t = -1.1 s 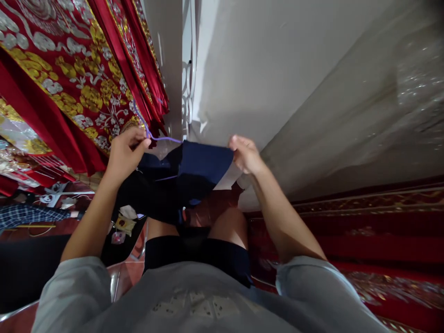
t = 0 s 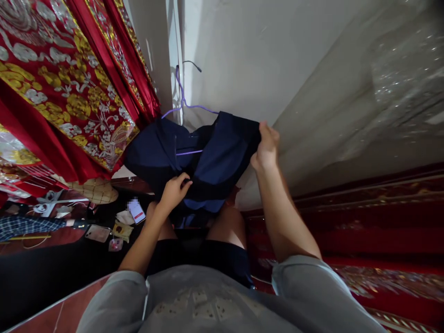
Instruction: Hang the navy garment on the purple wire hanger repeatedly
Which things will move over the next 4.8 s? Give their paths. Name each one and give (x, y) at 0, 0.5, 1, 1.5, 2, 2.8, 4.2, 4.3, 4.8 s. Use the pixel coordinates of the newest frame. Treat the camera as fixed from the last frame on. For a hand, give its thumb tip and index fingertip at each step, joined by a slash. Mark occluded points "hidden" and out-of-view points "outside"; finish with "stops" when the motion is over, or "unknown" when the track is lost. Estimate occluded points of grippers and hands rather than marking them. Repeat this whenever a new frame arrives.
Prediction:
navy garment: (196, 165) (190, 156) (190, 157) (188, 156) (194, 157) (184, 153) (188, 183) (186, 180) (193, 177)
purple wire hanger: (185, 109) (185, 109) (185, 109) (185, 109) (185, 109) (185, 109) (185, 109) (188, 117) (196, 115)
left hand: (191, 182)/(192, 179) (190, 189)/(175, 175) (186, 190)/(190, 187) (191, 189)/(193, 190) (192, 155)/(194, 145) (129, 142)/(136, 153) (156, 187)/(153, 193) (150, 179)/(147, 185) (154, 168)/(145, 170)
right hand: (262, 121)/(254, 127) (190, 189)/(191, 187) (188, 189)/(190, 193) (190, 152)/(192, 160) (200, 118)/(203, 135) (188, 164)/(193, 173) (199, 146)/(204, 148) (206, 145)/(215, 149) (214, 146)/(224, 151)

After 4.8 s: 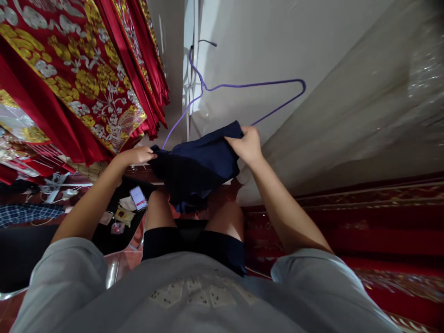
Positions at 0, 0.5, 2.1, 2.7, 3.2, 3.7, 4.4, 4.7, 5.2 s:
navy garment: (197, 166) (191, 166) (190, 145) (166, 193) (203, 145) (198, 154) (179, 153) (195, 146) (197, 147)
purple wire hanger: (208, 97) (202, 95) (149, 106) (167, 150) (198, 93) stops
left hand: (158, 156)/(149, 157) (169, 123)/(174, 115) (151, 113)/(150, 117) (196, 150)/(183, 156) (148, 153)/(160, 154) (167, 170)/(163, 168) (158, 174)/(147, 169) (193, 184)/(192, 175) (190, 180)/(191, 180)
right hand: (222, 136)/(231, 141) (216, 138)/(217, 138) (238, 96)/(217, 116) (214, 140)/(214, 144) (286, 102)/(272, 104) (270, 145)/(262, 147) (196, 171)/(198, 183) (194, 175)/(195, 182) (200, 125)/(201, 134)

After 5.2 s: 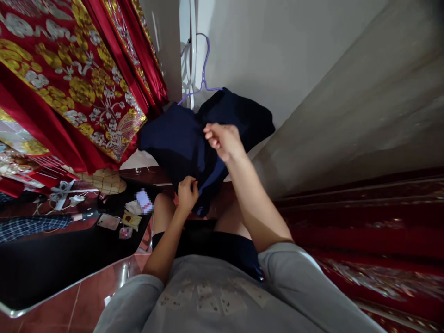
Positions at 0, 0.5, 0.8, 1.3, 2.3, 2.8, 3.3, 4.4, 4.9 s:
navy garment: (201, 148) (199, 147) (199, 147) (205, 138) (194, 172) (201, 166) (194, 163) (208, 150) (219, 129)
purple wire hanger: (204, 92) (204, 92) (204, 92) (204, 92) (204, 92) (215, 91) (209, 94) (202, 92) (198, 59)
left hand: (195, 182)/(197, 182) (196, 134)/(202, 124) (196, 123)/(197, 126) (157, 161)/(161, 159) (166, 173)/(164, 179) (164, 152)/(152, 158) (168, 124)/(170, 120) (153, 128)/(156, 127) (168, 106)/(161, 96)
right hand: (204, 125)/(205, 135) (204, 118)/(206, 134) (199, 136)/(202, 145) (197, 153)/(198, 161) (208, 131)/(210, 136) (232, 132)/(243, 139) (221, 138)/(227, 145) (277, 104)/(250, 114) (304, 69)/(282, 76)

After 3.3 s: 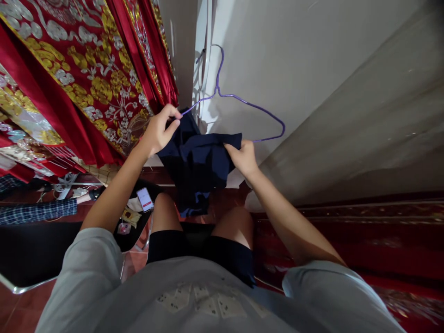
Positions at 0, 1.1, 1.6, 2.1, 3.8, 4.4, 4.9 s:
navy garment: (198, 165) (212, 153) (225, 134) (223, 161) (209, 156) (205, 149) (204, 151)
purple wire hanger: (218, 100) (211, 97) (211, 66) (182, 108) (203, 98) stops
left hand: (176, 125)/(178, 121) (161, 128)/(164, 127) (178, 108)/(172, 98) (176, 99)/(193, 110) (205, 177)/(204, 175) (201, 183)/(205, 184) (202, 185)/(203, 182)
right hand: (226, 142)/(231, 150) (282, 114)/(256, 121) (311, 83)/(290, 88) (274, 164)/(253, 146) (284, 133)/(278, 125) (201, 180)/(206, 186) (206, 174)/(205, 179)

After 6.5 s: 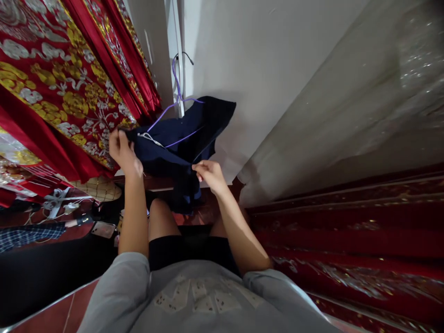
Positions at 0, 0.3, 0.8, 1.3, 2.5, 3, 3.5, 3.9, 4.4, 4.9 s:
navy garment: (184, 150) (201, 152) (186, 196) (188, 177) (200, 159) (203, 156) (195, 158) (191, 172) (176, 193) (195, 154)
purple wire hanger: (180, 105) (180, 105) (180, 105) (180, 105) (181, 103) (172, 99) (176, 104) (139, 134) (155, 163) (190, 103)
right hand: (193, 166)/(196, 172) (201, 175)/(204, 180) (186, 179)/(182, 177) (188, 136)/(193, 143) (245, 114)/(249, 105) (245, 92)/(239, 114) unknown

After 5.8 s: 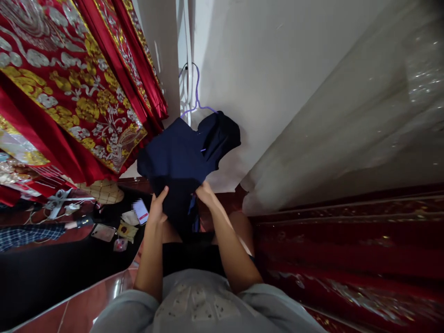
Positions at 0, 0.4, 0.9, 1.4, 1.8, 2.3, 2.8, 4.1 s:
navy garment: (186, 162) (195, 159) (193, 159) (200, 165) (198, 156) (199, 174) (197, 203) (203, 166)
left hand: (167, 185)/(165, 182) (186, 197)/(184, 191) (197, 194)/(199, 196) (192, 141)/(196, 132) (151, 120)/(153, 120) (175, 179)/(179, 183) (195, 192)/(198, 191) (156, 130)/(160, 131)
right hand: (188, 185)/(190, 191) (193, 186)/(197, 199) (201, 147)/(200, 156) (197, 129)/(197, 144) (193, 165)/(191, 172) (197, 184)/(202, 187) (206, 173)/(201, 173) (254, 131)/(253, 134)

